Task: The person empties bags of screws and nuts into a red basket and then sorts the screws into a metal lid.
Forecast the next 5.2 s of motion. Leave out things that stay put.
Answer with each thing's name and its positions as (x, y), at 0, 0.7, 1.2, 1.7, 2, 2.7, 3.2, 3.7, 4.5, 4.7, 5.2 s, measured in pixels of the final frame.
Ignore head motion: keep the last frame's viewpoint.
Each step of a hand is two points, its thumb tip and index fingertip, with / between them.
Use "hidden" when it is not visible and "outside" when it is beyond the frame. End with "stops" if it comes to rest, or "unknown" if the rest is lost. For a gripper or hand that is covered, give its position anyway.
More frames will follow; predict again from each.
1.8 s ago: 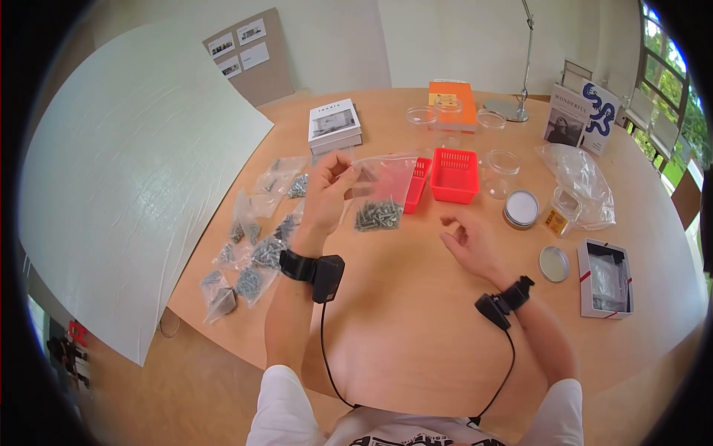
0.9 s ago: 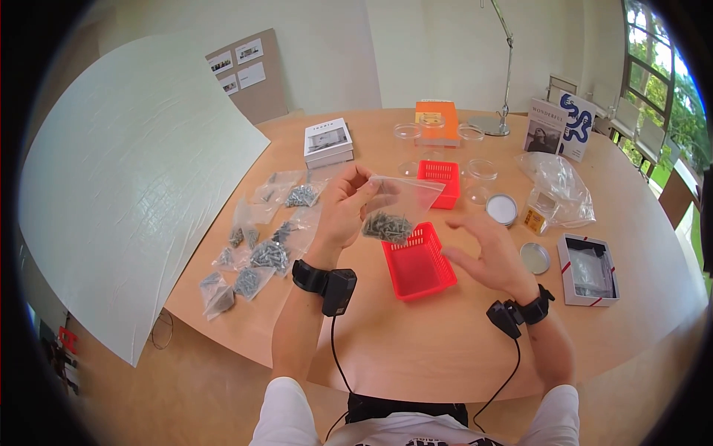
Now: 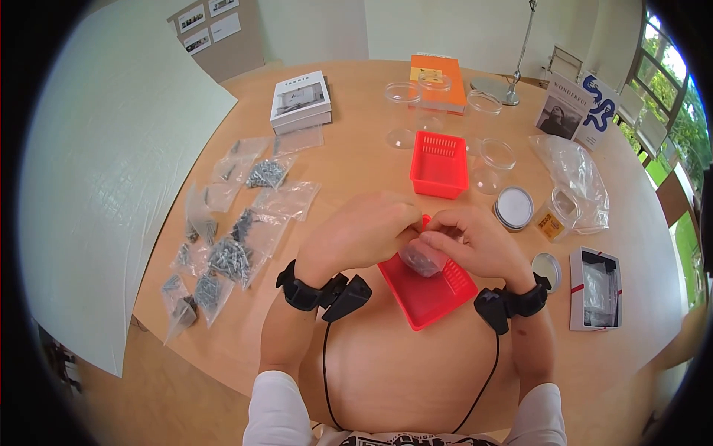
clear zip bag of long silver screws: (422, 255) (424, 262) (428, 252) (421, 238) (465, 215) (438, 264) (423, 251) (408, 257) (650, 205) (668, 257) (597, 294)
left hand: (409, 236)/(410, 230) (408, 247)/(418, 234) (413, 251)/(415, 245) (429, 202)/(421, 193) (469, 154)/(450, 153) (396, 280)/(399, 247) (401, 270)/(396, 222) (404, 231)/(401, 224) (387, 243)/(390, 239) stops
right hand: (426, 238)/(432, 237) (430, 244)/(428, 247) (442, 217)/(447, 222) (458, 212)/(447, 208) (477, 228)/(458, 203) (455, 271)/(467, 250) (423, 252)/(435, 218) (423, 222)/(435, 215) (678, 236)/(676, 232) (684, 279)/(684, 280) (595, 294)/(598, 283)

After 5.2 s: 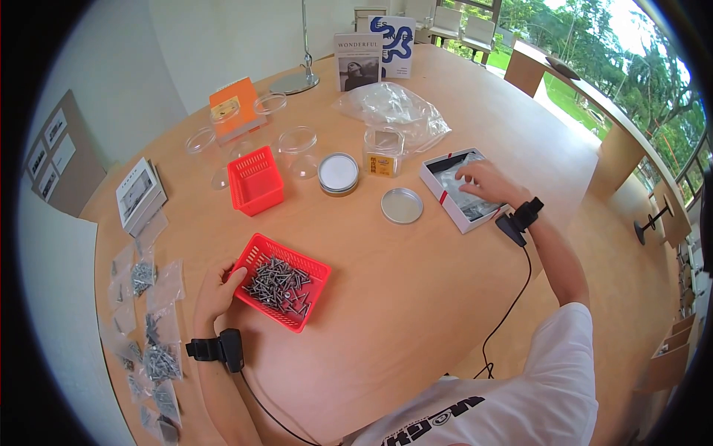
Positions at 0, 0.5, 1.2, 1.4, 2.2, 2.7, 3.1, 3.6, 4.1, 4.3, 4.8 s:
shallow red plastic basket: (280, 282) (293, 295) (299, 304) stops
clear zip bag of silver nuts: (144, 274) (144, 274) (135, 286) (130, 256) (216, 252) (225, 251) (227, 260) (239, 250) stops
left hand: (243, 268)/(249, 268) (259, 276)/(263, 273) (149, 265)/(146, 264) (128, 259)/(127, 259) (202, 231)/(201, 230) (212, 219)/(216, 240) (214, 237)/(220, 252) (224, 217)/(230, 223) (230, 213)/(232, 226) (228, 212)/(232, 224) (232, 215)/(235, 231)
right hand: (463, 189)/(460, 179) (401, 201)/(393, 186) (258, 270)/(243, 254) (247, 238)/(240, 229) (215, 225)/(215, 211) (218, 230)/(223, 225) (218, 251)/(224, 242) (226, 232)/(235, 221) (231, 228)/(239, 221) (234, 223)/(239, 221) (232, 220)/(238, 224)

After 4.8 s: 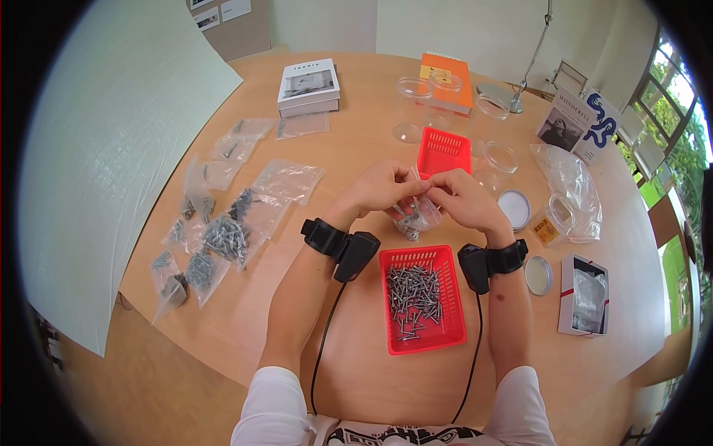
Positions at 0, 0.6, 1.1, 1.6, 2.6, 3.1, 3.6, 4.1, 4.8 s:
clear zip bag of silver nuts: (414, 214) (412, 216) (410, 218) (410, 217) (408, 218) (403, 222) stops
left hand: (429, 184)/(416, 196) (428, 185)/(416, 199) (423, 184)/(417, 200) (417, 182)/(415, 194) (416, 179)/(410, 194) (411, 187)/(400, 197) (410, 187)/(396, 176) (408, 187)/(400, 176) (405, 198)/(395, 181)
right hand: (427, 188)/(423, 194) (421, 193)/(416, 198) (418, 197)/(422, 202) (420, 184)/(422, 193) (413, 198)/(418, 201) (408, 209)/(416, 201) (409, 199)/(414, 200) (407, 198)/(415, 203) (406, 193)/(407, 201)

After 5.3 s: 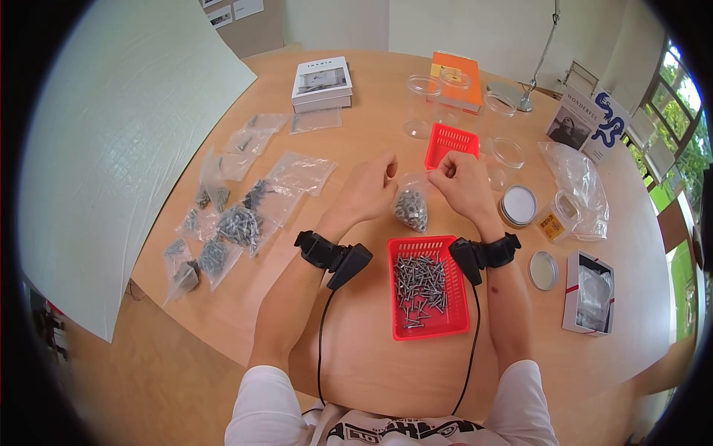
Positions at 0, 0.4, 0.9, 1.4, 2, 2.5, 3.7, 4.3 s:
clear zip bag of silver nuts: (411, 204) (420, 209) (445, 154) (465, 259) (449, 275) (435, 268) (468, 218) (467, 257)
left hand: (388, 183)/(389, 177) (414, 195)/(412, 191) (448, 129)/(437, 143) (441, 242)/(433, 247) (421, 287)/(426, 251) (429, 268)/(436, 249) (419, 225)/(421, 208) (437, 210)/(434, 203)
right hand: (432, 174)/(444, 178) (434, 169)/(441, 173) (451, 213)/(475, 166) (473, 293)/(482, 244) (462, 276)/(464, 250) (442, 248)/(449, 234) (509, 207)/(529, 172) (478, 219)/(481, 210)

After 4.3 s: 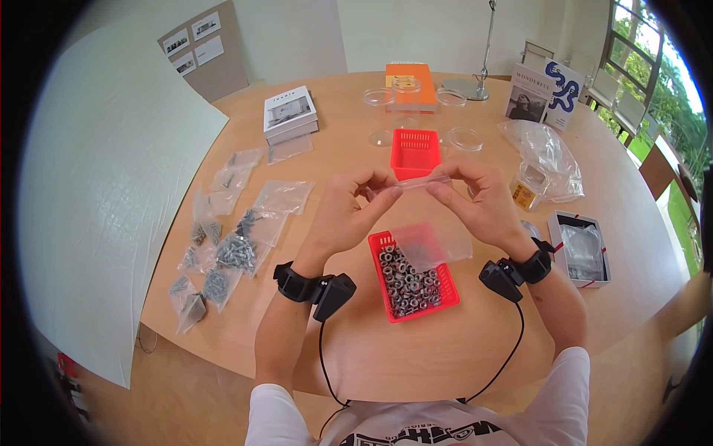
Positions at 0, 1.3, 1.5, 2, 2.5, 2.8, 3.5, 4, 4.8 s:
clear zip bag of silver nuts: (430, 225) (581, 248) stops
clear zip bag of small dark screws: (250, 222) (250, 222) (250, 222) (250, 222) (264, 224) (294, 220) (369, 203) (380, 202) (378, 208)
left hand: (396, 193)/(393, 189) (359, 237)/(353, 235) (342, 240)/(337, 239) (247, 220)/(239, 221) (265, 218)/(263, 219) (269, 196)/(264, 197) (364, 187)/(364, 179) (368, 176)/(369, 171) (371, 175)/(361, 165)
right hand: (429, 190)/(431, 183) (599, 244)/(607, 234) (578, 255)/(581, 241) (566, 217)/(566, 195) (431, 199)/(426, 177) (398, 193)/(396, 180) (393, 182)/(394, 161) (391, 183)/(392, 180) (385, 177)/(385, 175)

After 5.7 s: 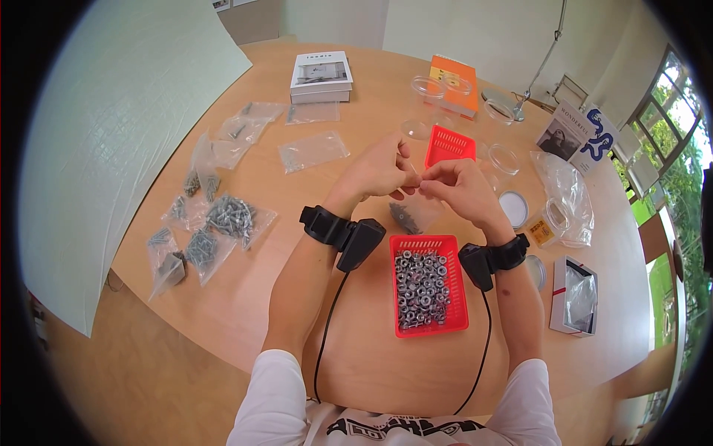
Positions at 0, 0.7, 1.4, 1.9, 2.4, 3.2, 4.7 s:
left hand: (417, 176)/(404, 158) (418, 178)/(408, 158) (413, 177)/(407, 157) (412, 179)/(399, 190) (399, 191)/(382, 181) (396, 185)/(380, 175) (387, 202)/(375, 212)
right hand: (424, 184)/(423, 185) (421, 186)/(420, 191) (428, 178)/(426, 181) (413, 187)/(415, 188) (401, 210)/(411, 193) (396, 200)/(397, 200) (422, 180)/(428, 181)

